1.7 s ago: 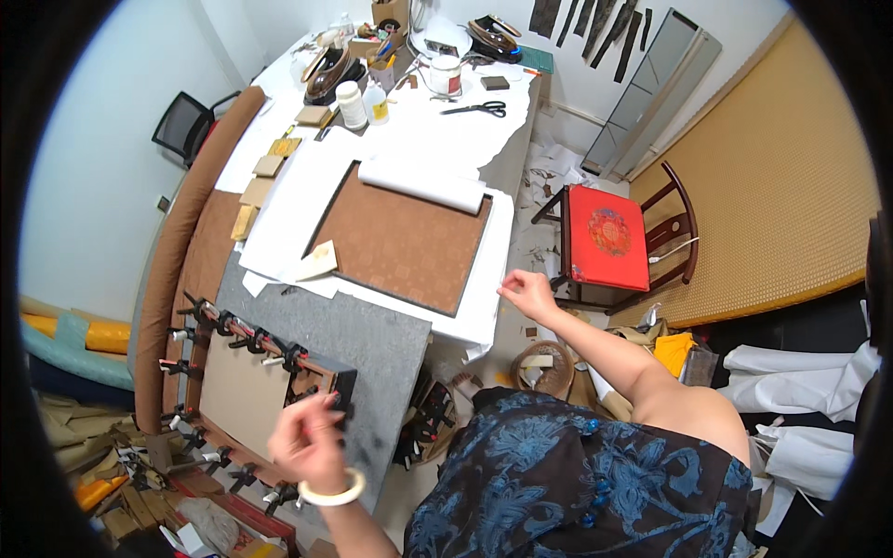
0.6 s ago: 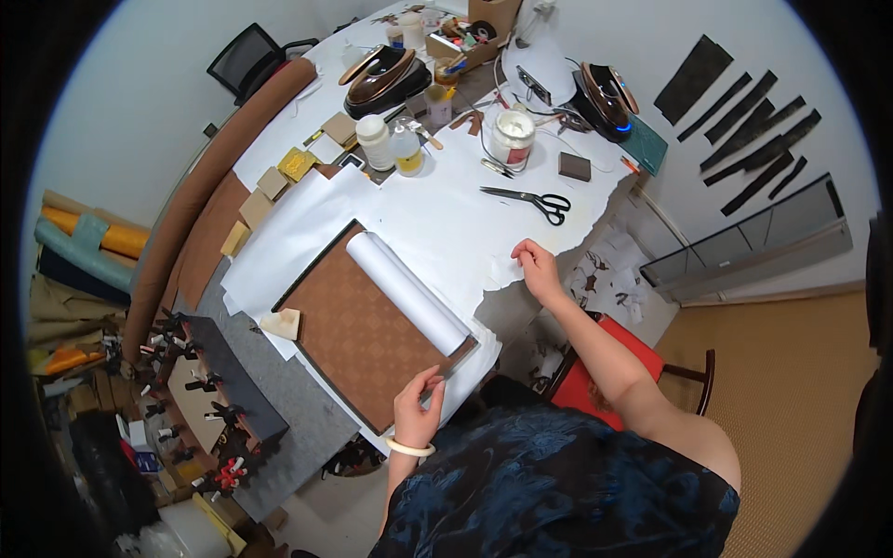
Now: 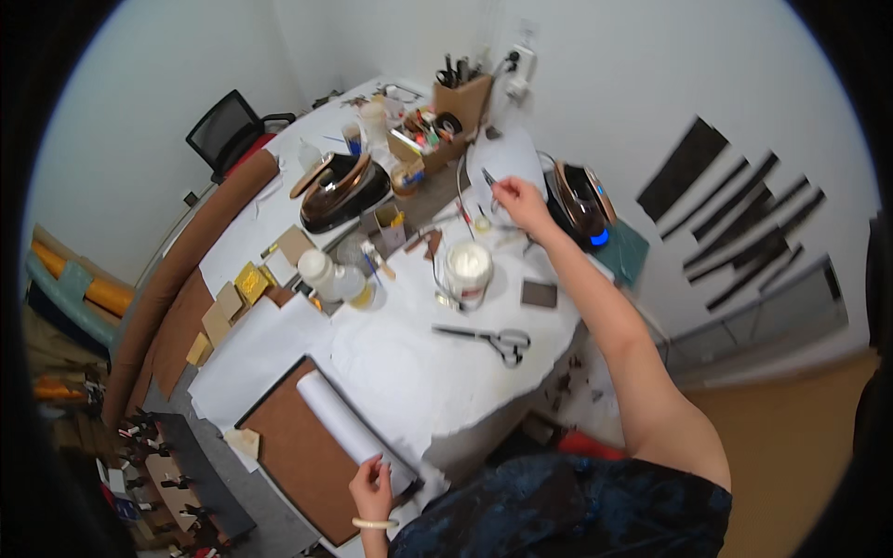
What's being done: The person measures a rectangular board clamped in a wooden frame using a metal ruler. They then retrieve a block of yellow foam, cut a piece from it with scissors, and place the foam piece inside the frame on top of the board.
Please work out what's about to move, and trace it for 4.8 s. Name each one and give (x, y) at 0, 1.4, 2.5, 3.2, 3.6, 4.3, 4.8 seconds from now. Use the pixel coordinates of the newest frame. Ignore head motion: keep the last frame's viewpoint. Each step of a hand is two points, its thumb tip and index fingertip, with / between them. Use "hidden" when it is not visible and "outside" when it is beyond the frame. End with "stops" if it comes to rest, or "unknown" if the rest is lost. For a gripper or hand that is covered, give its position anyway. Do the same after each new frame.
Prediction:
long metal ruler: hidden (341, 166) outside (208, 553) (168, 536) (150, 452) (150, 442)
left hand: (384, 467)/(381, 459) (375, 431)/(350, 421) outside (192, 490)/(176, 471) (201, 495)/(183, 470) unknown
right hand: (493, 190)/(495, 192) (364, 39)/(350, 39) outside (203, 557)/(201, 544) (162, 536)/(161, 525) (152, 452)/(155, 445) (150, 444)/(155, 436)

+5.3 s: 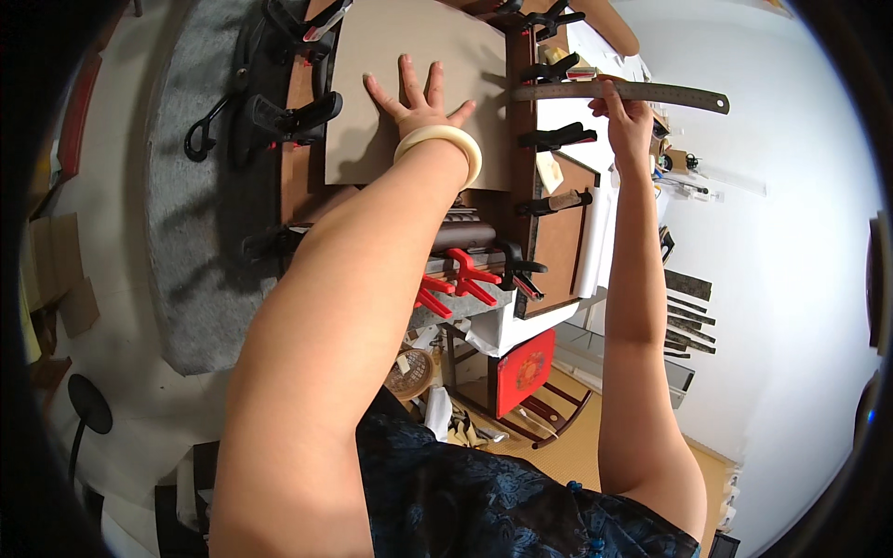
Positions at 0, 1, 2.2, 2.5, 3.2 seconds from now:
right hand: (606, 82)/(597, 79) (606, 82)/(597, 80) (582, 81)/(582, 77) (578, 81)/(577, 79) (574, 79)/(573, 76)

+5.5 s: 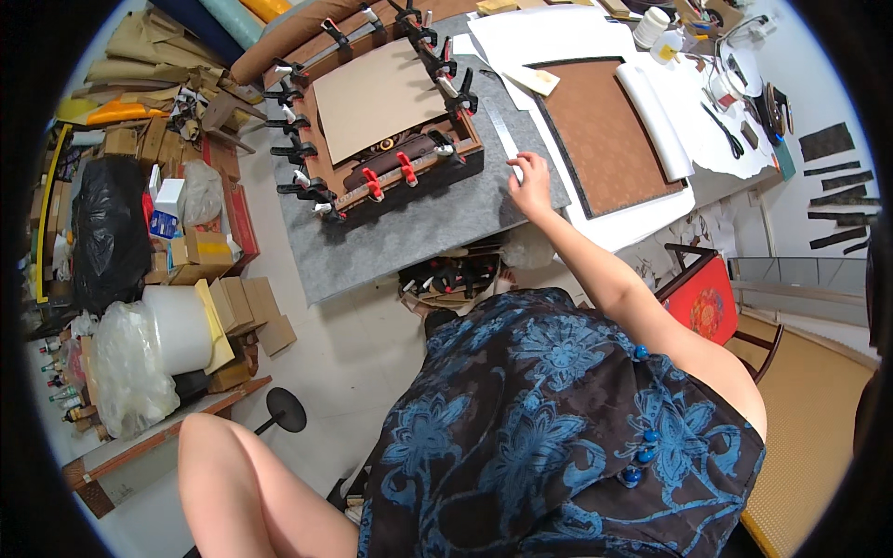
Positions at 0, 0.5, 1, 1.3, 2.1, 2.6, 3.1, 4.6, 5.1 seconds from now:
beige rectangular cardboard sheet: (377, 98) (363, 100) (370, 106) (368, 106) (365, 102) (364, 105) (365, 117) stops
right hand: (513, 175)/(510, 163) (351, 131)/(345, 111) (343, 157)/(331, 129) (342, 157)/(329, 129) (340, 152)/(326, 123) (339, 153)/(325, 122) (342, 167)/(329, 135) (351, 162)/(331, 141) (348, 159)/(334, 129)

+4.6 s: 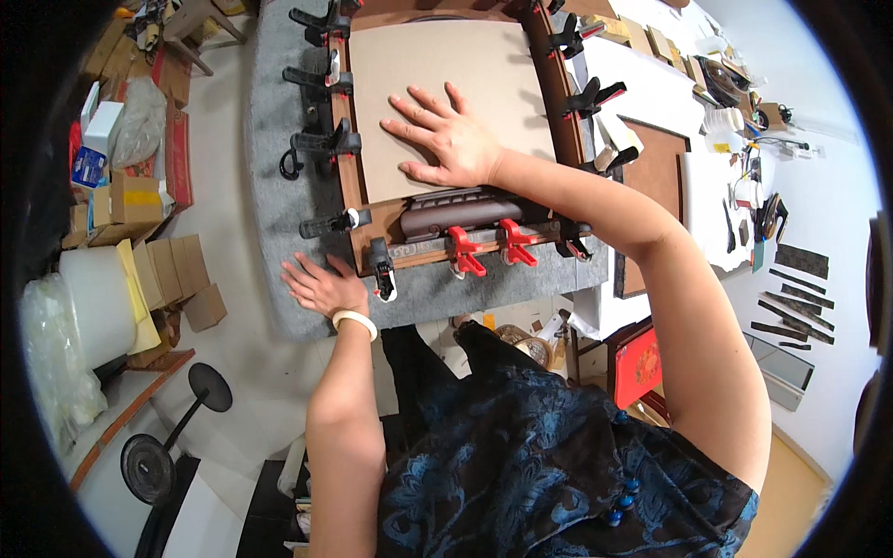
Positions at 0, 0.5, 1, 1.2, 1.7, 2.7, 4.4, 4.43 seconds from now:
beige rectangular cardboard sheet: (451, 103) (450, 99) (447, 81) (447, 81) (447, 84) (449, 92) stops
right hand: (407, 167)/(386, 122) (403, 158)/(391, 102) (392, 130)/(384, 77) (392, 132)/(385, 78) unknown

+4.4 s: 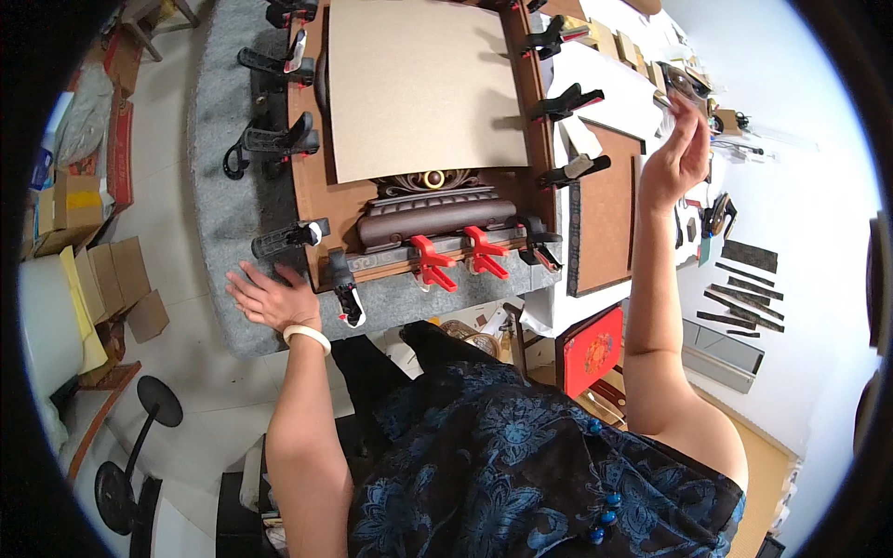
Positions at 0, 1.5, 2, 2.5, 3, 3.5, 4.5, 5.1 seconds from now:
long metal ruler: hidden (757, 248) (655, 128) (671, 133) (648, 127) (648, 124) (649, 122) (687, 145)
left hand: (277, 268)/(242, 262) (503, 178)/(481, 144) (510, 192)/(493, 151) (508, 199)/(494, 154) stops
right hand: (665, 112)/(660, 99) (780, 262)/(774, 248) (664, 116)/(661, 114) (681, 118)/(672, 112) (659, 115)/(648, 92) (649, 117)/(648, 90) (649, 112)/(641, 90) (703, 143)/(700, 116)

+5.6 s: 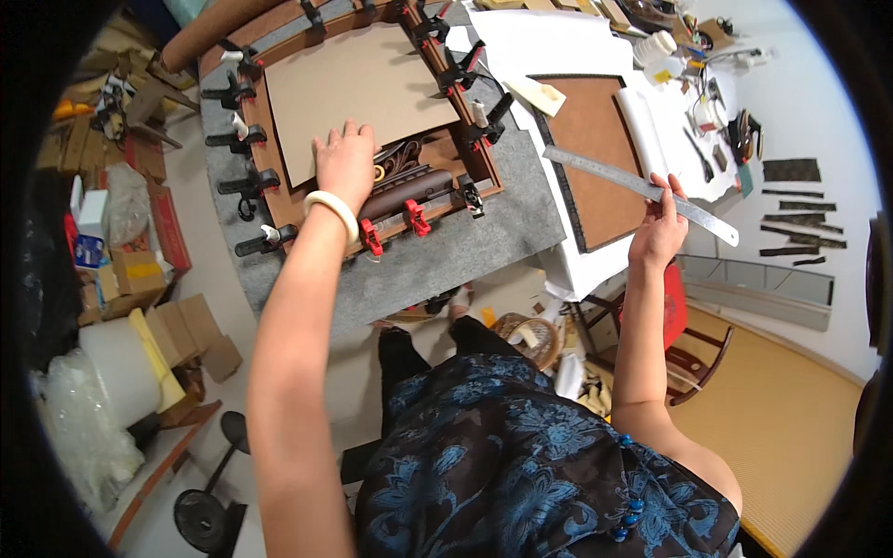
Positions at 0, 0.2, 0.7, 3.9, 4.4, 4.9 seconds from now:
long metal ruler: (645, 188) (656, 228) (649, 243) (484, 150) stops
beige rectangular cardboard sheet: (357, 95) (353, 87) (319, 29) hidden (252, 296) (273, 299)
left hand: (365, 149)/(358, 134) (343, 141)/(349, 124) (225, 99)/(218, 82) unknown
right hand: (669, 188)/(669, 173) (645, 220)/(645, 208) (619, 234)/(616, 223) (493, 217)/(495, 230) (322, 185)/(320, 179) (294, 193)/(300, 177)

